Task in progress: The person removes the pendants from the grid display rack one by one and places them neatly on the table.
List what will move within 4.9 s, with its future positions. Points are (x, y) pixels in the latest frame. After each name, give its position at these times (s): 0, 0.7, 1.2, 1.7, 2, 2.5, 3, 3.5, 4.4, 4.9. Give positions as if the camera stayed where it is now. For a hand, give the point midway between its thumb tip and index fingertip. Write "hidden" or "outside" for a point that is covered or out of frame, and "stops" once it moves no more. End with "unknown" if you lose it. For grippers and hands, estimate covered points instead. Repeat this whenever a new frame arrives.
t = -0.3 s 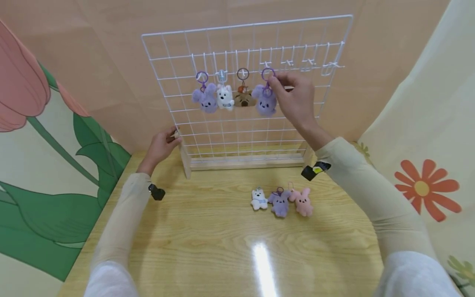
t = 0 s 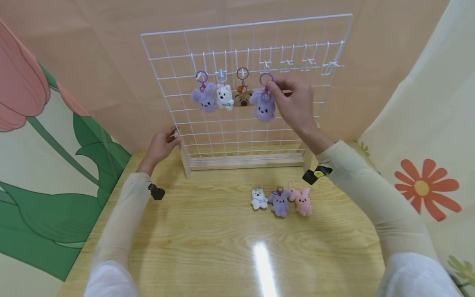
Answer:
purple plush bunny keychain: (263, 106) (257, 130) (253, 149) (249, 164) (247, 173) (242, 187) (239, 198) (239, 206) (241, 200) (241, 197)
right hand: (276, 83) (269, 113) (264, 133) (260, 151) (257, 160) (252, 175) (248, 188) (249, 195) (250, 186) (250, 186)

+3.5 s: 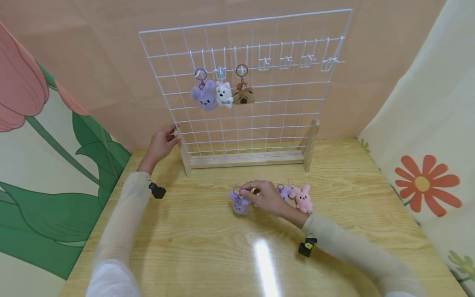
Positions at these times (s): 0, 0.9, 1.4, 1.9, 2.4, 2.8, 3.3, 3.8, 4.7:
purple plush bunny keychain: (240, 204) (242, 198) (241, 195) stops
right hand: (249, 193) (251, 184) (251, 184) (250, 185) (252, 184) (253, 169) (258, 144) (261, 113) (257, 76)

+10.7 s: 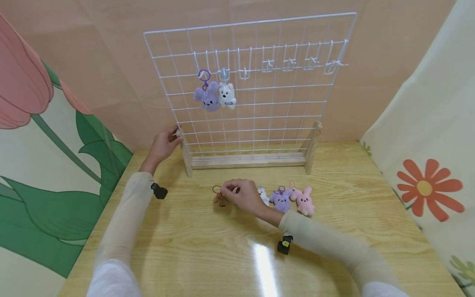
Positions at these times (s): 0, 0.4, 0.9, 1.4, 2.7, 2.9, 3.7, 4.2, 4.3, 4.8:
right hand: (229, 191) (230, 196) (230, 191) (230, 184) (231, 181) (231, 176) (233, 139) (238, 110) (238, 104) (237, 83)

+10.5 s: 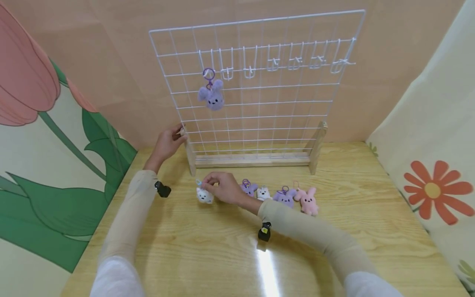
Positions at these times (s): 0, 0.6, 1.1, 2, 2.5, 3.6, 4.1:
white plush dog keychain: (204, 195) (203, 205) (205, 200) (206, 197) stops
right hand: (210, 187) (208, 199) (212, 190) (216, 187) (216, 168) (225, 95) (226, 80)

